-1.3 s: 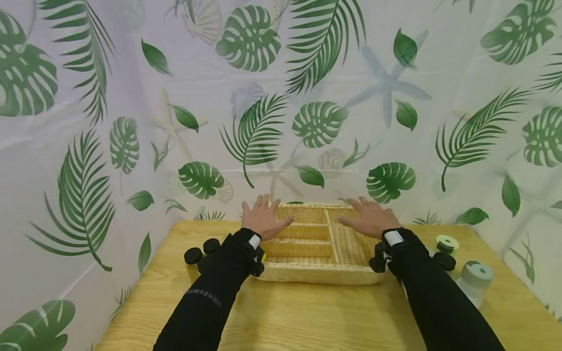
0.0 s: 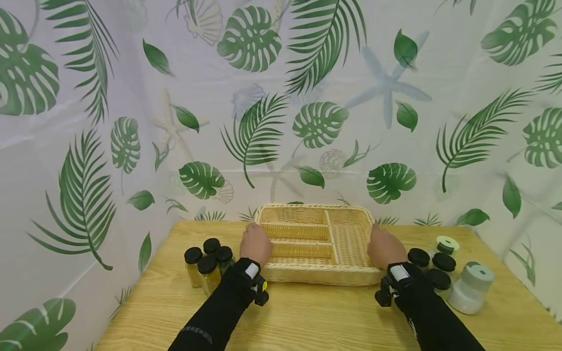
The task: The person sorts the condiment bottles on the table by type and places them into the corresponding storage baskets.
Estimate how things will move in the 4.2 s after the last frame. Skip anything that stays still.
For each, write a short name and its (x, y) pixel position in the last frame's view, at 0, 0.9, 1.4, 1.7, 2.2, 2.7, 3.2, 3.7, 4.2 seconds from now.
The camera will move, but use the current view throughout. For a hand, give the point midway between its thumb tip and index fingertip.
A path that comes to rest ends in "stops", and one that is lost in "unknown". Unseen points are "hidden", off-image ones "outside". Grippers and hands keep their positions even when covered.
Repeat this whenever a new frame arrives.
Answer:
wicker divided basket: (316, 246) (317, 259) (320, 271) (319, 280) (319, 286) stops
black-lidded brown spice jar: (416, 261) (416, 261) (416, 261) (416, 261) (416, 261) (416, 261) (416, 261) (416, 261) (405, 266)
left hand: (273, 229) (270, 242) (269, 253) (266, 258) (262, 263) stops
right hand: (373, 230) (381, 243) (387, 254) (392, 263) (392, 269) (391, 269) (389, 268) (403, 244) (406, 255)

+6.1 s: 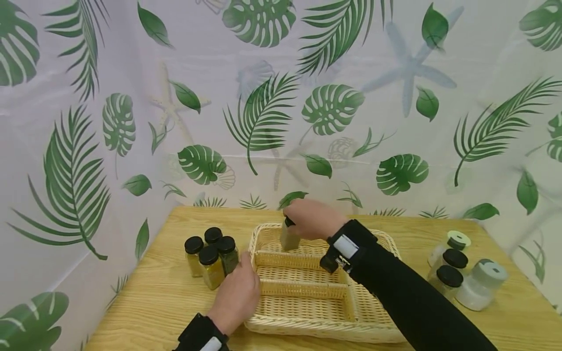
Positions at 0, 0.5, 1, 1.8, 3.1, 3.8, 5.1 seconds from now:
black-lidded brown spice jar: (291, 234) (273, 236) stops
black-lidded gray-green spice jar: (444, 283) (444, 283) (444, 283) (444, 283) (441, 286) (436, 284) (344, 227)
right hand: (299, 224) (280, 226) (272, 226) (310, 221) (432, 266) (433, 269) (350, 219)

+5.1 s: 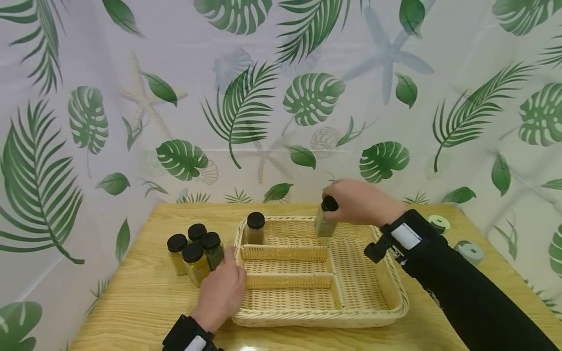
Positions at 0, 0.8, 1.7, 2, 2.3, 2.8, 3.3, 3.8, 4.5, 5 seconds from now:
black-lidded gray-green spice jar: (327, 217) (291, 228) stops
right hand: (333, 209) (297, 220) (291, 221) (289, 216) (296, 217) (332, 223) (380, 227) (410, 231) (423, 238) (421, 237)

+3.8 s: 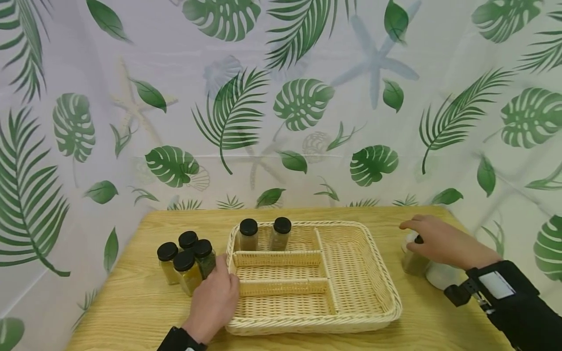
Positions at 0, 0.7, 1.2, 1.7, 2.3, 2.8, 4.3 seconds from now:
black-lidded tan spice jar: (415, 258) (417, 255) (414, 256) (397, 231) (350, 218) (319, 221) (307, 237)
right hand: (400, 232) (413, 239) (411, 238) (395, 216) (351, 205) (322, 209) (309, 227)

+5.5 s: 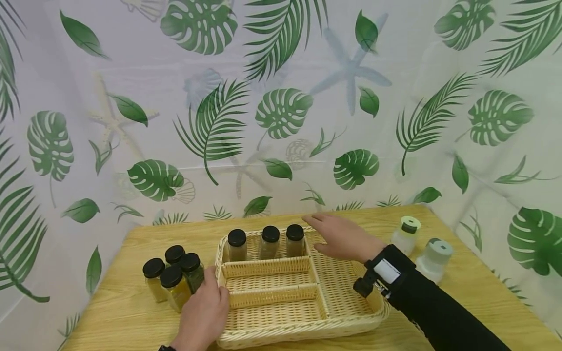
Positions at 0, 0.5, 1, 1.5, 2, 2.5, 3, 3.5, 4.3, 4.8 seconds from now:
white shaker with light green cap: (405, 236) (405, 236) (405, 236) (407, 239) (408, 239) (406, 230) (377, 230) (347, 238) (332, 247) (333, 246)
right hand: (315, 227) (358, 224) (388, 220) (400, 223) (400, 226) (397, 216) (372, 213) (346, 222) (334, 230) (334, 229)

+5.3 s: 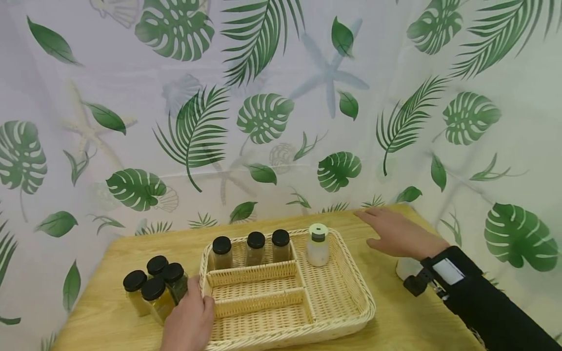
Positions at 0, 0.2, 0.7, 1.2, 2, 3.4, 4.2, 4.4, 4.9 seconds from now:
white shaker with gray-blue cap: (408, 269) (408, 269) (407, 266) (399, 262) (375, 252) (331, 268) (327, 282) stops
right hand: (363, 223) (382, 233) (402, 243) (402, 244) (380, 238) (332, 252) (324, 263) (322, 262) (319, 257)

